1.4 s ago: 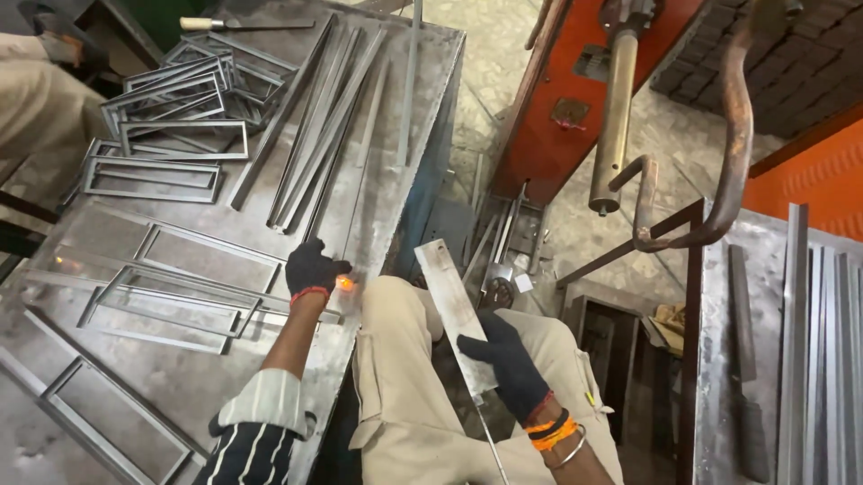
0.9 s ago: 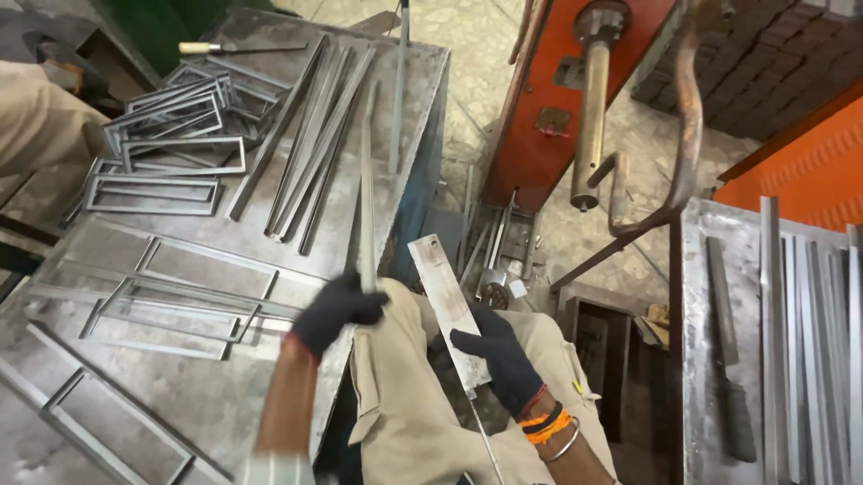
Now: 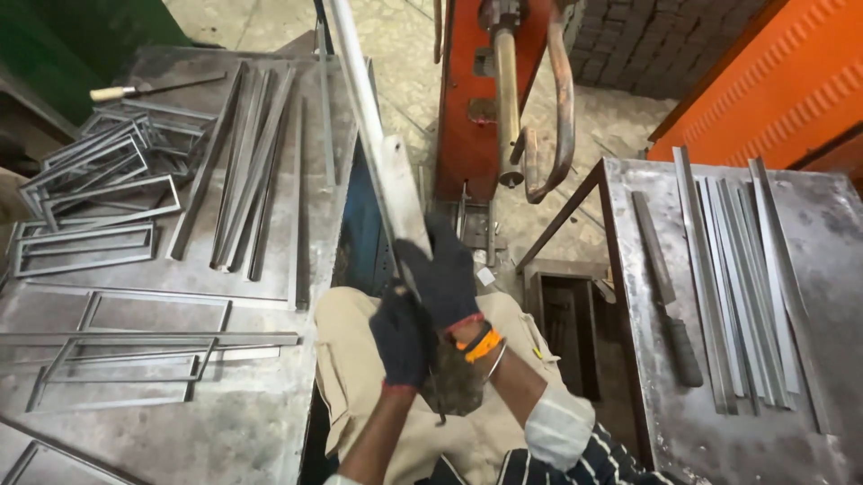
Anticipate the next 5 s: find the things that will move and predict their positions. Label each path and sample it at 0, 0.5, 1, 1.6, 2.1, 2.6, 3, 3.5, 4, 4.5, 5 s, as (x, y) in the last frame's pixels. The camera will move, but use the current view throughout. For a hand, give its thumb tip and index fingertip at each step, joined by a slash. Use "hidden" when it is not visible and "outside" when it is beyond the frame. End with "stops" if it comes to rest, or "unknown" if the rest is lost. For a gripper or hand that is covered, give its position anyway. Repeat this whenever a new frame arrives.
flat rectangular metal plate: (407, 209) (428, 219) (389, 257) (387, 272) (393, 267) (383, 269) (403, 266) (442, 265) (540, 287) (563, 264) (560, 249)
long metal angle strip: (382, 182) (410, 224) (383, 279) (392, 297) (394, 288) (385, 289) (400, 289) (434, 287) (523, 295) (549, 281) (551, 254)
rectangular metal frame with long rail: hidden hidden (131, 313) (130, 300) (106, 281) (264, 259) (352, 275) (417, 305) (579, 355) (612, 304) (609, 239)
left hand: (401, 290)/(416, 301) (400, 230)/(414, 235) (354, 223)/(366, 219) (199, 300)/(198, 288) (183, 259)/(176, 258) (237, 167)/(214, 137) (309, 182)/(290, 146) (361, 181)/(359, 165) (473, 270)/(455, 218) (501, 246)/(487, 191) (504, 226)/(499, 193)
right hand: (399, 244)/(416, 228) (428, 253)/(440, 236) (421, 308)/(398, 322) (414, 285)/(385, 325) (421, 290)/(400, 326) (420, 324)/(410, 347) (440, 332)/(432, 352) (471, 326)/(457, 351) (552, 373)/(516, 366) (571, 346)/(537, 387) (566, 339)/(538, 369)

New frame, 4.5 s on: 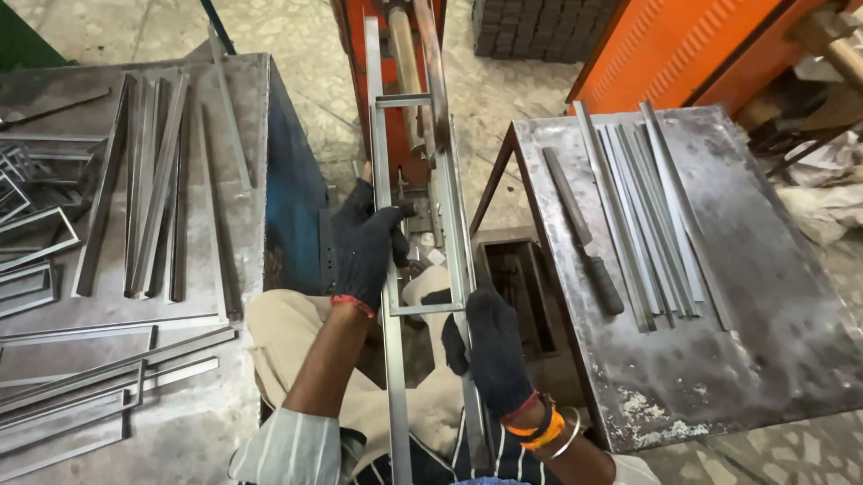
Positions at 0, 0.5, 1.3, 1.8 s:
long metal angle strip: (454, 236) (456, 210) (439, 129) (443, 156)
rectangular metal frame with long rail: (411, 218) (410, 162) (378, 76) (376, 107)
left hand: (399, 209)/(378, 158) (394, 188)/(385, 158) (388, 120)/(391, 125) (391, 145)/(393, 147)
right hand: (477, 290)/(455, 335) (477, 287)/(458, 320) (457, 153)/(450, 187) (460, 179)/(454, 217)

